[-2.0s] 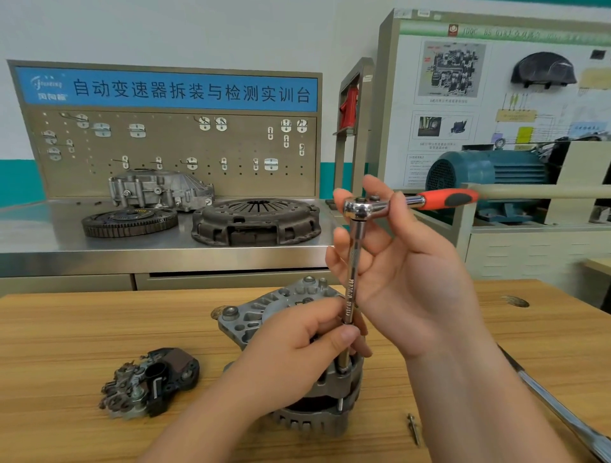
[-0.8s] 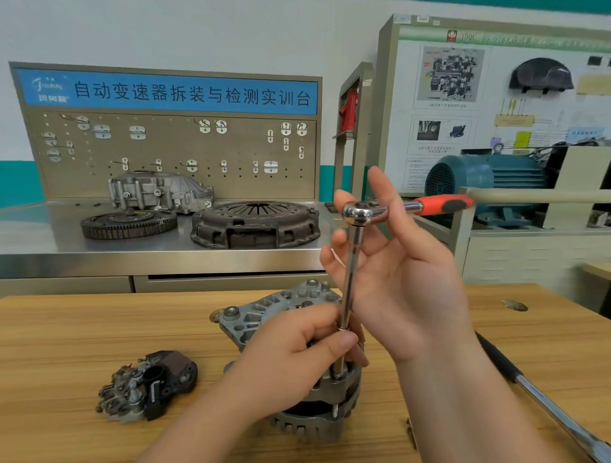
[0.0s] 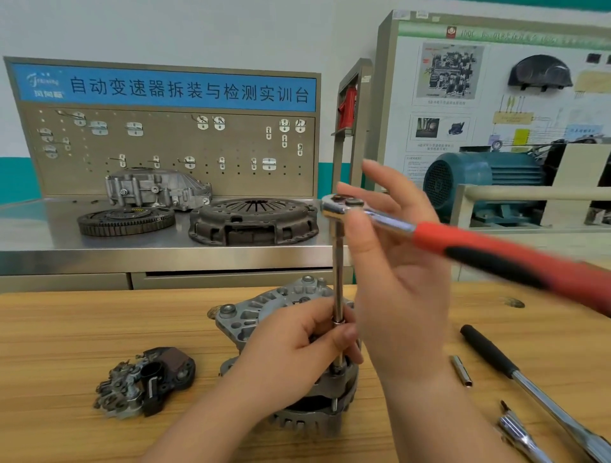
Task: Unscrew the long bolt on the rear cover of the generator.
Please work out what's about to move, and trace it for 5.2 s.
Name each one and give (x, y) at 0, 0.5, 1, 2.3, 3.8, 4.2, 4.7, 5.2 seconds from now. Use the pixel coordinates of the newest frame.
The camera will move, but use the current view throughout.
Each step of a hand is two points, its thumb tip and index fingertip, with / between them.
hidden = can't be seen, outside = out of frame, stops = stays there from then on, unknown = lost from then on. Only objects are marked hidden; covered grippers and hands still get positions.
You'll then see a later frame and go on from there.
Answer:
red-handled ratchet wrench with extension bar and socket: (391, 223) (399, 229) (393, 229) (373, 206) (373, 204) (374, 204) stops
left hand: (354, 322)/(367, 331) (354, 321)/(365, 314) (351, 321)/(366, 312) (350, 317)/(363, 323) (349, 320)/(356, 328) (348, 318)/(363, 319) (348, 313)/(364, 313) (350, 318)/(361, 323)
right hand: (352, 211)/(361, 169) (347, 214)/(340, 193) (350, 211)/(350, 184) (382, 196)/(352, 172) (380, 193)/(351, 173) (388, 198)/(343, 177) (390, 201)/(342, 176) (389, 190)/(349, 172)

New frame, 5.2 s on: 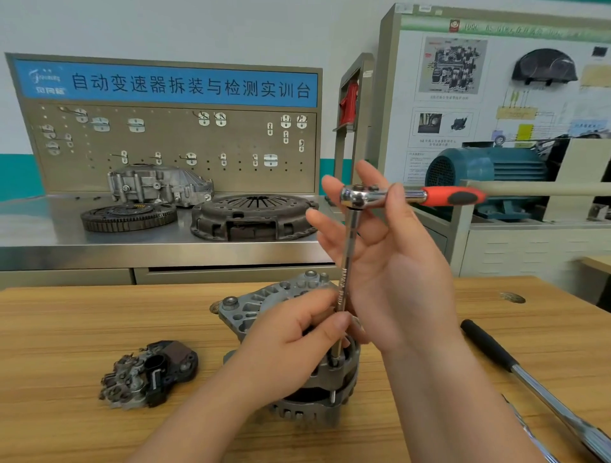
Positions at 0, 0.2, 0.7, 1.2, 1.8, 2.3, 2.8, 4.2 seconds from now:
red-handled ratchet wrench with extension bar and socket: (377, 198) (393, 211) (393, 211) (391, 207) (401, 202) (402, 203) (402, 203) (396, 211)
left hand: (349, 311)/(361, 316) (349, 313)/(360, 305) (352, 316)/(364, 302) (351, 314)/(361, 304) (357, 311)/(363, 306) (356, 309)/(366, 308) (357, 306)/(364, 302) (350, 310)/(367, 296)
right hand: (388, 183)/(348, 166) (346, 196)/(340, 158) (345, 196)/(341, 155) (335, 200)/(335, 160) (370, 183)/(348, 157) (368, 185)/(348, 155) (364, 179)/(352, 145) (339, 195)/(346, 157)

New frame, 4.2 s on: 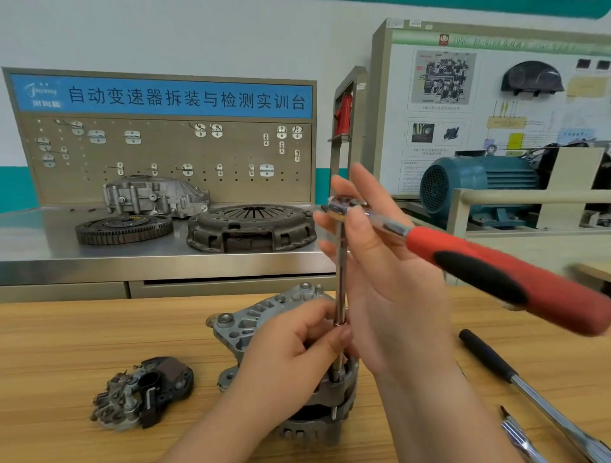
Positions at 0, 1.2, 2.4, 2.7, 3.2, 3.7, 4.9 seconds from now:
red-handled ratchet wrench with extension bar and socket: (391, 226) (378, 209) (390, 223) (376, 210) (378, 207) (373, 207) (392, 209)
left hand: (347, 325)/(365, 310) (347, 319)/(361, 309) (349, 325)/(363, 313) (343, 317)/(360, 313) (346, 320)/(361, 323) (350, 322)/(364, 314) (349, 319)/(367, 311)
right hand: (335, 213)/(341, 175) (391, 203)/(340, 183) (334, 208)/(336, 169) (394, 193)/(343, 177) (394, 197)/(337, 181) (385, 200)/(330, 178) (350, 198)/(342, 169)

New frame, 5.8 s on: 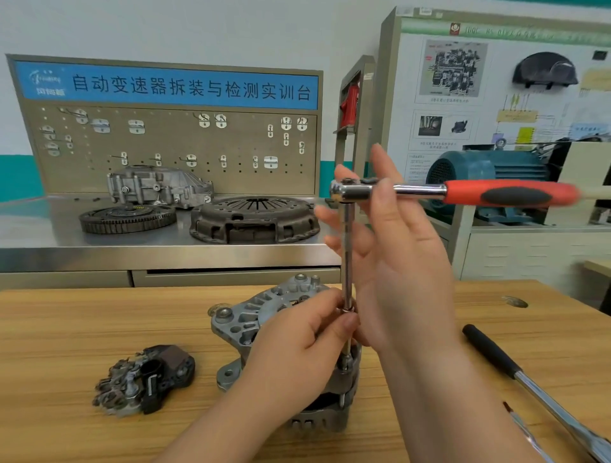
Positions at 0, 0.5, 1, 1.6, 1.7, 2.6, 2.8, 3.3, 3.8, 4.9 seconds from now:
red-handled ratchet wrench with extension bar and socket: (403, 191) (400, 192) (401, 195) (399, 195) (383, 192) (401, 198) (381, 189) (385, 190) (384, 190) (398, 189)
right hand: (374, 179)/(363, 146) (364, 178)/(356, 153) (367, 181)/(351, 156) (359, 180)/(346, 157) (393, 173)/(343, 165) (368, 180)/(354, 152) (396, 180)/(343, 165) (401, 183)/(346, 165) (400, 181)/(345, 164) (380, 177)/(355, 151)

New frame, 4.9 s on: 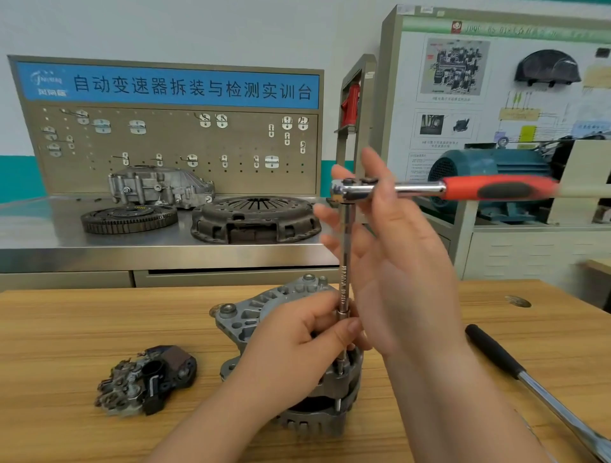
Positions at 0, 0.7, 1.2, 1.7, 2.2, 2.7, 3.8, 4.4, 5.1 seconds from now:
red-handled ratchet wrench with extension bar and socket: (401, 189) (407, 198) (409, 194) (412, 197) (411, 195) (412, 195) (392, 194) (393, 192) (400, 209)
left hand: (359, 319)/(372, 309) (362, 314)/(374, 300) (364, 311)/(375, 299) (362, 317)/(370, 308) (364, 312)/(375, 299) (362, 307)/(371, 301) (359, 309)/(377, 297) (354, 314)/(377, 303) (356, 309)/(366, 309)
right hand: (382, 177)/(358, 151) (378, 173)/(355, 153) (379, 172)/(351, 155) (374, 172)/(355, 152) (383, 174)/(354, 153) (387, 173)/(356, 156) (409, 177)/(353, 162) (408, 179)/(346, 165) (355, 192)/(335, 151)

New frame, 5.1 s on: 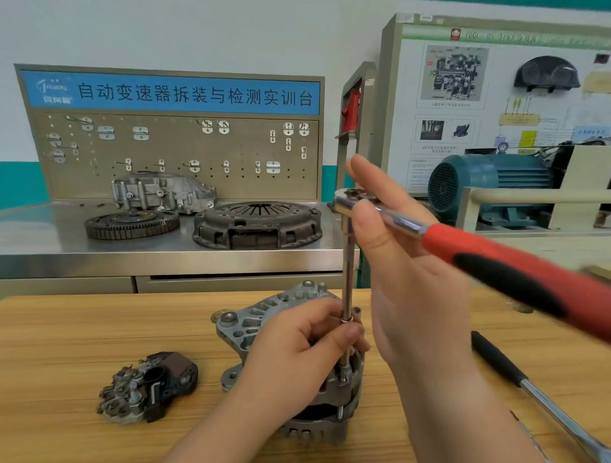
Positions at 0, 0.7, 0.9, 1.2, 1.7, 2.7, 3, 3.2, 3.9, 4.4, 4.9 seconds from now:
red-handled ratchet wrench with extension bar and socket: (399, 220) (411, 207) (386, 204) (410, 208) (406, 213) (398, 215) (405, 205) (396, 217) (386, 204) stops
left hand: (356, 317)/(366, 318) (361, 317)/(375, 304) (356, 321)/(372, 316) (358, 315)/(375, 307) (358, 318)/(374, 306) (359, 324)/(371, 306) (349, 321)/(367, 324) (359, 321)/(369, 315) (356, 315)/(372, 310) (354, 314)/(373, 308) (357, 314)/(377, 301)
right hand: (354, 205)/(334, 164) (387, 191)/(354, 166) (401, 187)/(346, 171) (380, 190)/(354, 166) (361, 199)/(349, 164) (348, 196)/(339, 161) (379, 189)/(352, 163) (360, 195)/(352, 153) (400, 192)/(346, 173) (397, 188)/(343, 174) (399, 192)/(352, 170)

